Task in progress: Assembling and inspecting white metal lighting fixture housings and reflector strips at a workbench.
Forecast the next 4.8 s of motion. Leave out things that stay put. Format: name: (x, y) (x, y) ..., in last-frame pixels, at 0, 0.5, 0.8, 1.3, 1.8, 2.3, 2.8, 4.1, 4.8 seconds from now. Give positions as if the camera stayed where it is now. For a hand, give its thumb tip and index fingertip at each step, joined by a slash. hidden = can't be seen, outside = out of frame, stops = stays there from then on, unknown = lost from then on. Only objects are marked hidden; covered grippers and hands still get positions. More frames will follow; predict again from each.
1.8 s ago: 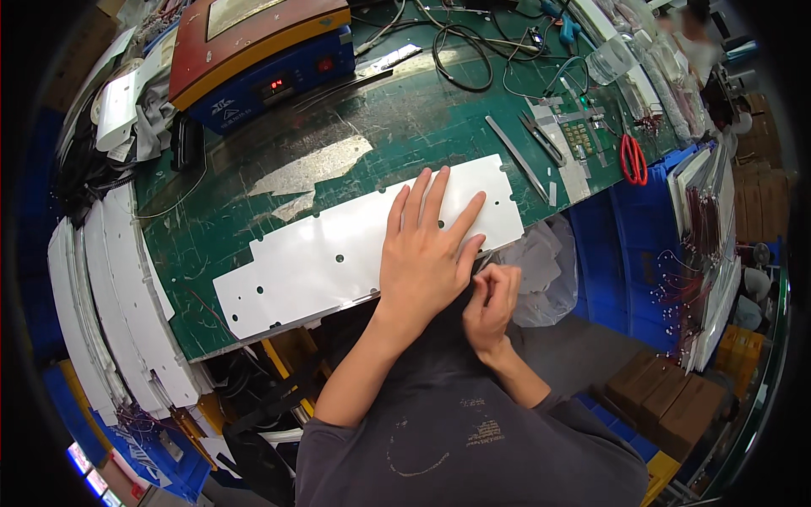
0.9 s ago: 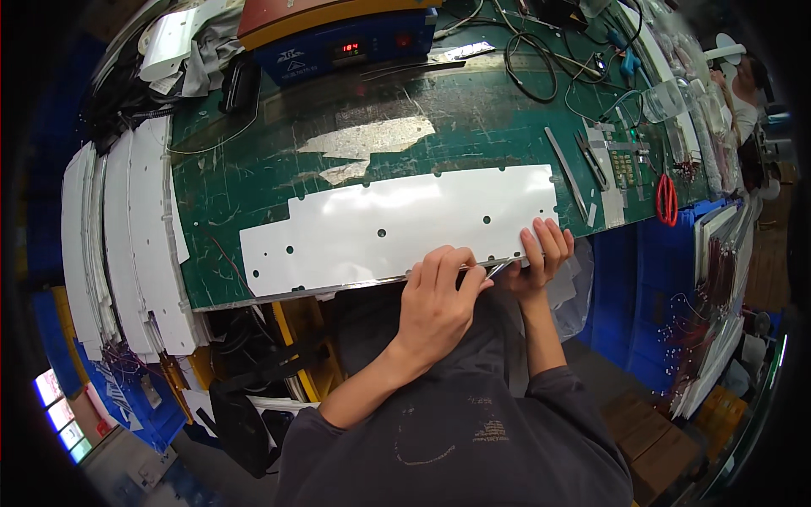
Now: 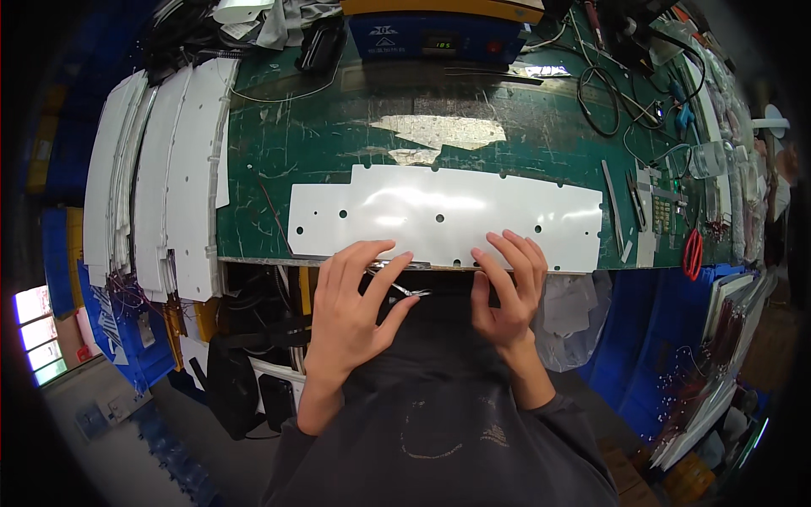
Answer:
white backing sheet with holes: (446, 217) (446, 217) (446, 217) (446, 217) (446, 217) (446, 217) (446, 217) (463, 217) (621, 245)
silver foil strip: (400, 286) (349, 268) (356, 281) (373, 309) (404, 316) (393, 248) (334, 206) hidden hidden
left hand: (404, 297)/(406, 258) (314, 281)/(315, 276) (121, 324)/(110, 328) (356, 328)/(348, 318) (429, 361)/(389, 303) (320, 243)/(300, 218) (326, 239)/(311, 217) (338, 235)/(320, 200) (384, 232)/(357, 199)
right hand: (481, 273)/(475, 250) (449, 264)/(453, 237) (448, 267)/(452, 240) (431, 328)/(431, 302) (445, 319)/(446, 308) (400, 247)/(403, 219) (363, 244)/(354, 202) (347, 252)/(346, 220) (686, 284)/(687, 286)

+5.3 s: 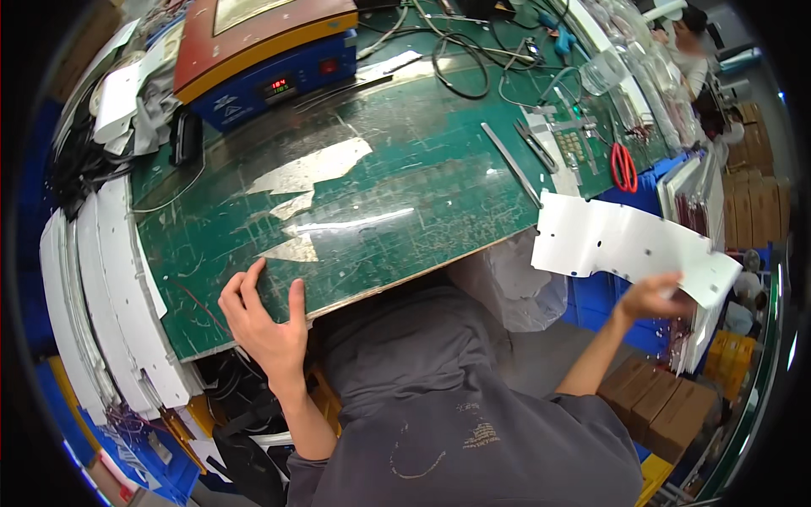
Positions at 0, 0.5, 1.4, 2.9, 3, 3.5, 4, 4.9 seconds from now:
white backing sheet with holes: (634, 243) (517, 271) (524, 268) hidden hidden hidden hidden hidden
clear plastic bag of scraps: (520, 284) (520, 284) (531, 262) (523, 285) (524, 283) (501, 290) (515, 284) (566, 288)
left hand: (297, 284)/(262, 263) (293, 283)/(261, 260) (487, 271)/(468, 260) (461, 318)/(467, 308) (460, 315)/(466, 306) (441, 328)/(447, 316) (442, 317)/(443, 311) (478, 263)/(465, 240)
right hand: (674, 269)/(699, 286) (508, 287)/(513, 282) (497, 285)/(496, 284) (465, 294)/(471, 280) (479, 298)/(485, 287) (479, 269)/(474, 263) (530, 309)/(535, 295) (582, 338)/(584, 321)

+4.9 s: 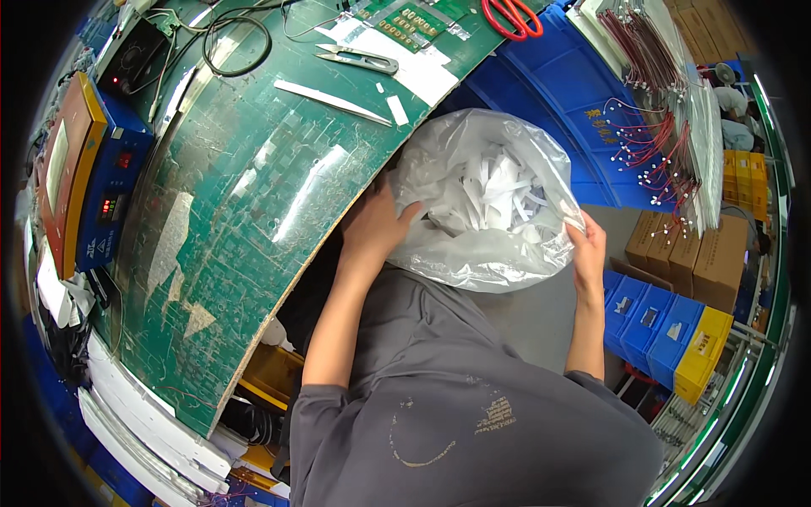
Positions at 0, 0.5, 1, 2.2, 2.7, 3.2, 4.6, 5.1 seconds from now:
clear plastic bag of scraps: (484, 203) (496, 213) (473, 200) (409, 236) stops
left hand: (405, 202)/(381, 186) (431, 193)/(431, 174) (426, 178)/(421, 158) (439, 220)/(434, 199) (267, 403)/(250, 396) (240, 389)/(228, 386) unknown
right hand: (567, 228)/(562, 206) (574, 239)/(571, 227) (554, 206)/(551, 195) (515, 169)/(524, 149) (401, 124)/(374, 95) (324, 251)/(285, 244) unknown

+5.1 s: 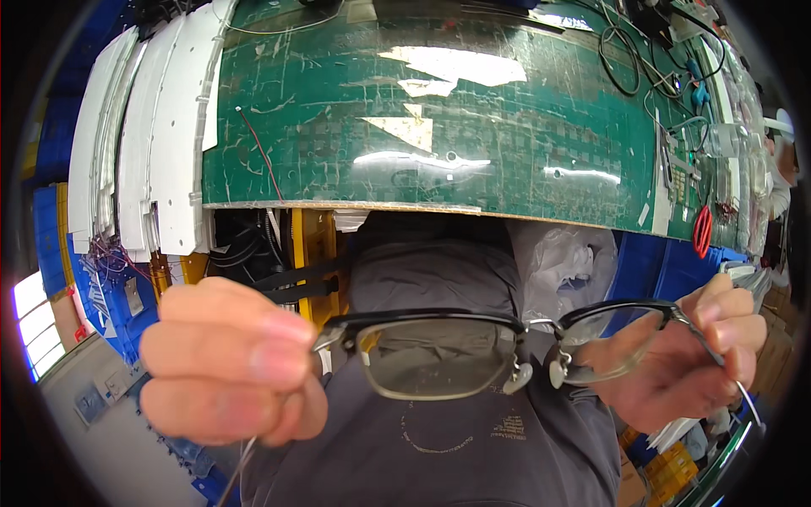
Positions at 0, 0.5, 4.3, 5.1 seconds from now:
left hand: (327, 422)/(262, 423) (338, 426)/(282, 426) unknown
right hand: (714, 405)/(725, 374) (684, 407)/(700, 373) unknown

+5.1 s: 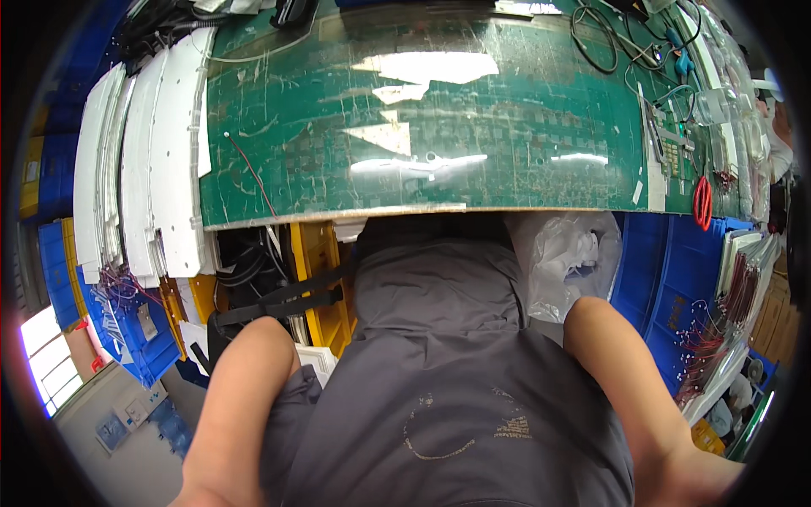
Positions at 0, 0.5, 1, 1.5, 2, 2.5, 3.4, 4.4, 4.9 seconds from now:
thin LED strip with red wire: (370, 210) (370, 210) (370, 210) (370, 210) (377, 205) (370, 205) (365, 206) (345, 206) (344, 206)

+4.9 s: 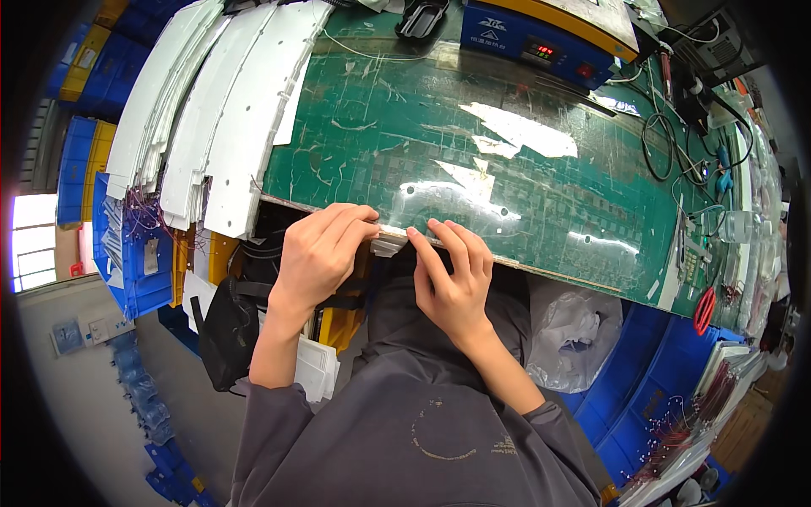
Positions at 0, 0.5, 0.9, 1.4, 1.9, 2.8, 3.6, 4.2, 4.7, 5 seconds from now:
thin LED strip with red wire: (398, 232) (402, 232) (425, 240) (424, 241) (440, 245) (440, 251) (445, 257) (450, 258) (457, 249) (451, 253)
left hand: (371, 231)/(370, 228) (372, 231)/(372, 228) (402, 241)/(407, 235) (401, 242)/(408, 241) (415, 245)/(424, 236) (446, 253)/(450, 249) (478, 263)/(488, 259) (481, 264)/(485, 262) (485, 260)/(492, 254) (516, 271)/(529, 265)
right hand: (428, 258)/(413, 230) (427, 266)/(417, 232) (452, 268)/(446, 237) (454, 264)/(447, 236) (487, 273)/(484, 246) (485, 270)/(483, 246) (523, 279)/(525, 257) (523, 275)/(525, 255) (542, 289)/(549, 267) (554, 288)/(560, 268)

